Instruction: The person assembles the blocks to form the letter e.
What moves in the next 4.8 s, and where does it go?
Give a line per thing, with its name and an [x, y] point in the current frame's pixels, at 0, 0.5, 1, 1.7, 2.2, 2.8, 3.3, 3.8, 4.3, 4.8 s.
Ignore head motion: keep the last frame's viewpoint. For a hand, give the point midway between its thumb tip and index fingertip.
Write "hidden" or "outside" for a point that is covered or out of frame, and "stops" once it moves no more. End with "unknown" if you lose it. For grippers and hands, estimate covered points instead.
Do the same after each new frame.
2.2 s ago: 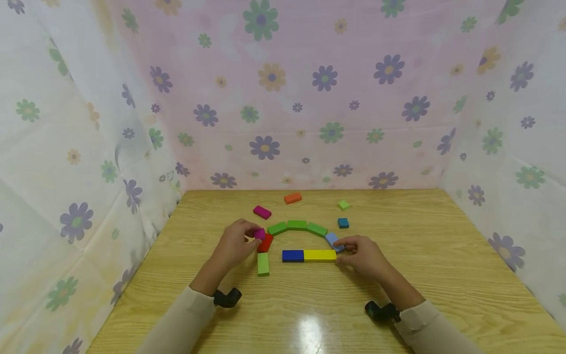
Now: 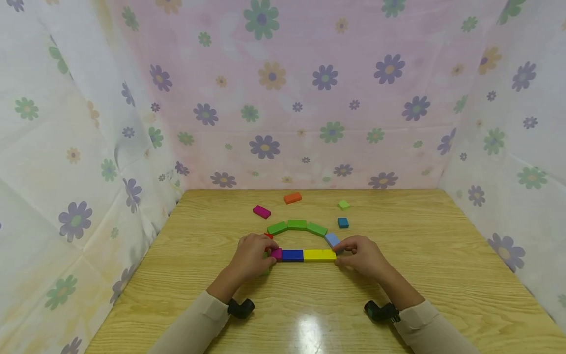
left hand: [283, 256] [283, 257] [283, 258] [283, 258] [279, 245] [272, 220] [269, 211] [265, 212] [263, 216] [261, 218]

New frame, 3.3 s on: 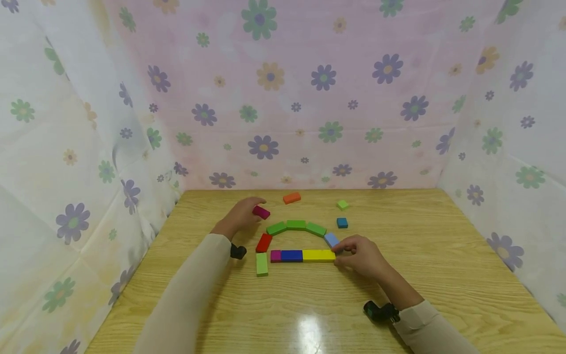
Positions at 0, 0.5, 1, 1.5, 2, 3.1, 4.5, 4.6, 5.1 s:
long magenta rectangular block: [261, 211] [262, 213] [262, 214] [259, 216] [269, 240] [278, 280] [276, 283] stops
left hand: [269, 211] [264, 212] [262, 216] [260, 218] [268, 243] [275, 280] stops

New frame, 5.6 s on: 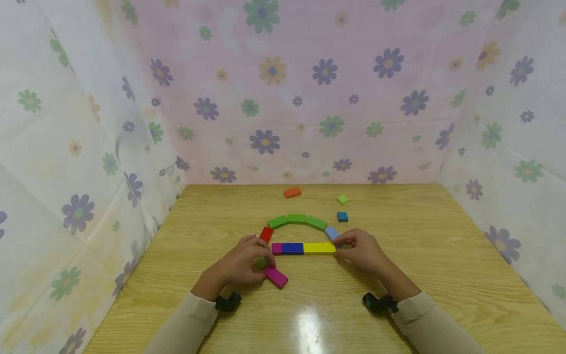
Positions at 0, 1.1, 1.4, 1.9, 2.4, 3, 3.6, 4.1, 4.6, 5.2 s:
orange rectangular block: [293, 193] [293, 193] [293, 193] [293, 193] [293, 193] [293, 193] [292, 196] [286, 199] [285, 201] [289, 198]
left hand: [274, 274] [273, 274] [273, 274] [281, 266] [291, 223] [292, 197] [293, 200] [287, 201] [285, 202] [291, 199]

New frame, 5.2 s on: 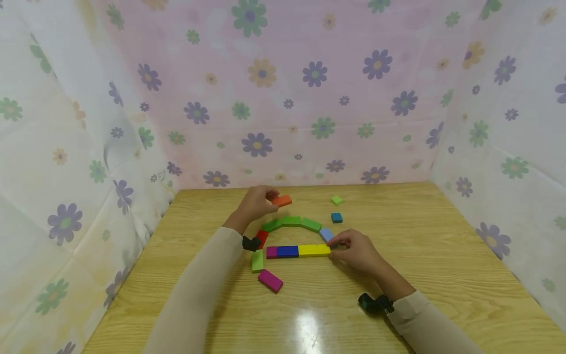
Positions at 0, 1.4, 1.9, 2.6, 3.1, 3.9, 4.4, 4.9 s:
orange rectangular block: [282, 201] [290, 248] [293, 272] [295, 288] stops
left hand: [284, 202] [291, 250] [291, 267] [296, 281] [295, 283] [295, 285] stops

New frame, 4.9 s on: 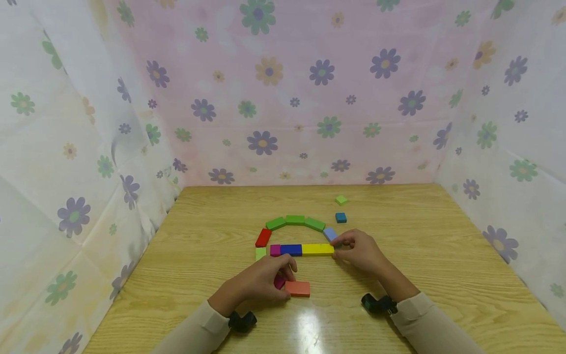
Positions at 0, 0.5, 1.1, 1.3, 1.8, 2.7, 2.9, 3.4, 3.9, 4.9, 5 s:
small teal square block: [341, 217] [341, 217] [341, 217] [341, 217] [341, 216] [341, 217] [341, 217] [342, 217] [344, 219] [329, 256] [326, 261]
right hand: [338, 251] [336, 249] [341, 231] [343, 224] [345, 216] [348, 217] [348, 218] [350, 217] [351, 220] [337, 257] [335, 263]

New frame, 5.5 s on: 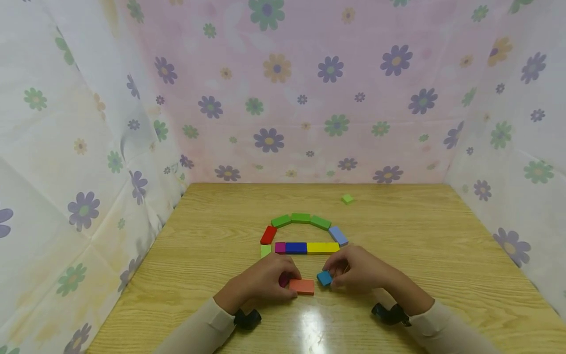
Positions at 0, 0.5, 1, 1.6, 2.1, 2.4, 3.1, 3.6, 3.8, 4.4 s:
right hand: [334, 281] [331, 287] [331, 287] [331, 288] [331, 281] [333, 267] [338, 223] [343, 202] [347, 198] [352, 202]

